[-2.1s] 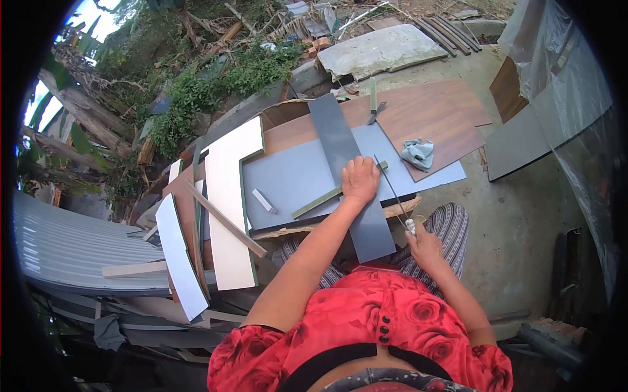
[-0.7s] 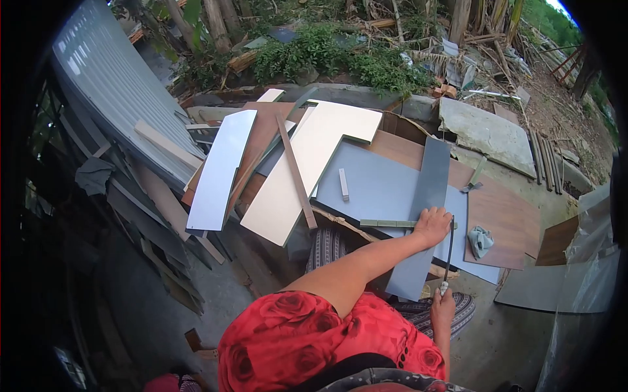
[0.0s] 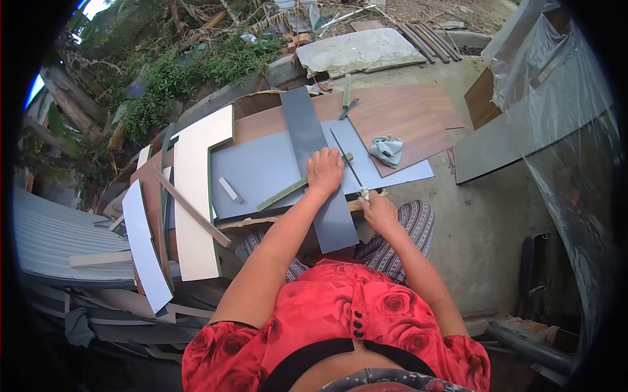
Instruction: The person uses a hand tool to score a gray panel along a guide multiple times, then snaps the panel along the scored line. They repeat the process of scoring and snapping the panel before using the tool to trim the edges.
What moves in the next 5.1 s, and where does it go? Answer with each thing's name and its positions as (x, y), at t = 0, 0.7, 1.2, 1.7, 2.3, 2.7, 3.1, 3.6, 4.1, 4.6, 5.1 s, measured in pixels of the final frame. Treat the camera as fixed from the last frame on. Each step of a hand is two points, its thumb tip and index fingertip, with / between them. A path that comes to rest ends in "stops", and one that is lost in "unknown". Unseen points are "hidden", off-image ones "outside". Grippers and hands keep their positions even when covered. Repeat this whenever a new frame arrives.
thin hand saw with white wrapped handle: (354, 173) (361, 186) (354, 165) (367, 170) (360, 173) (355, 174) (351, 169) (363, 194) (348, 161) stops
left hand: (339, 160)/(336, 158) (334, 158)/(330, 153) (340, 165)/(337, 160) (341, 163)/(338, 161) (340, 162)/(336, 161) (339, 162)/(335, 161) (339, 163)/(335, 160) (338, 165)/(335, 162) (338, 164)/(335, 162) (163, 267)/(178, 251) unknown
right hand: (361, 199)/(371, 201) (370, 216)/(377, 217) (364, 192)/(370, 193) (374, 201)/(384, 203) unknown

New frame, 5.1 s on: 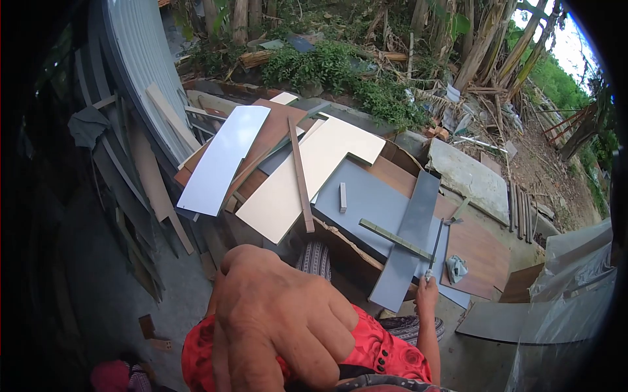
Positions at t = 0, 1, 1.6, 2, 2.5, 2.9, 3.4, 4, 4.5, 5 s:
left hand: outside (247, 353)/(260, 345) (249, 361)/(250, 363) (255, 364)/(255, 367) (252, 359)/(257, 361) (262, 358)/(275, 349) (255, 356)/(263, 356) (260, 360)/(279, 350) (250, 359)/(266, 354) (246, 365)/(269, 354)

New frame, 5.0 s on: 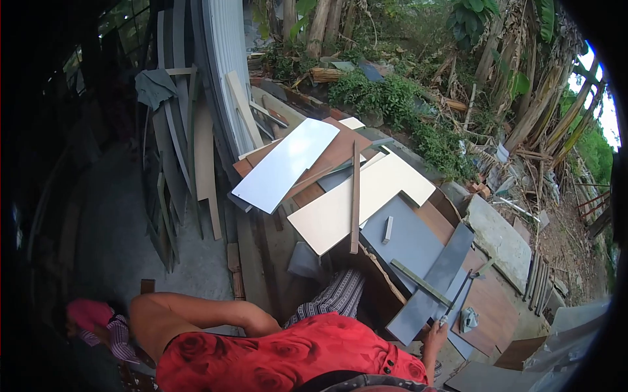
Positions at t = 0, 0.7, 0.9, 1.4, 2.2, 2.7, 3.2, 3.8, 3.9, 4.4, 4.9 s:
thin hand saw with white wrapped handle: (452, 305) (451, 305) (451, 305) (453, 304) (452, 304) (450, 307) (450, 308) (438, 328) (445, 316) (454, 299) (454, 299)
left hand: (259, 357)/(282, 353) (263, 353)/(283, 349) (292, 313)/(296, 298) (396, 319)/(411, 304) (441, 302)/(442, 297) stops
right hand: (438, 322)/(438, 328) (438, 321)/(438, 326) (437, 322)/(438, 327) (438, 322)/(437, 327) (437, 321)/(438, 327) (436, 326)/(436, 332) (437, 327)/(437, 333) (423, 348)/(422, 353) (430, 335)/(431, 341) (441, 316)/(441, 322) (441, 316)/(440, 323)

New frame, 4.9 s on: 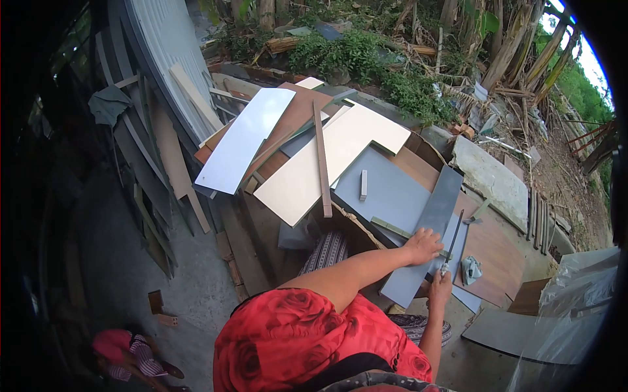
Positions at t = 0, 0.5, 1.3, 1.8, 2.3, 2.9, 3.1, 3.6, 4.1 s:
thin hand saw with white wrapped handle: (450, 250) (451, 250) (451, 250) (451, 250) (444, 269) (452, 248) (445, 268) (451, 250) (440, 281)
right hand: (439, 271)/(440, 277) (439, 271)/(441, 278) (439, 272)/(440, 279) (438, 272)/(440, 280) (430, 293)/(433, 300) (440, 270)/(442, 277) (430, 291)/(432, 299) (440, 273)/(441, 279) (425, 307)/(428, 313)

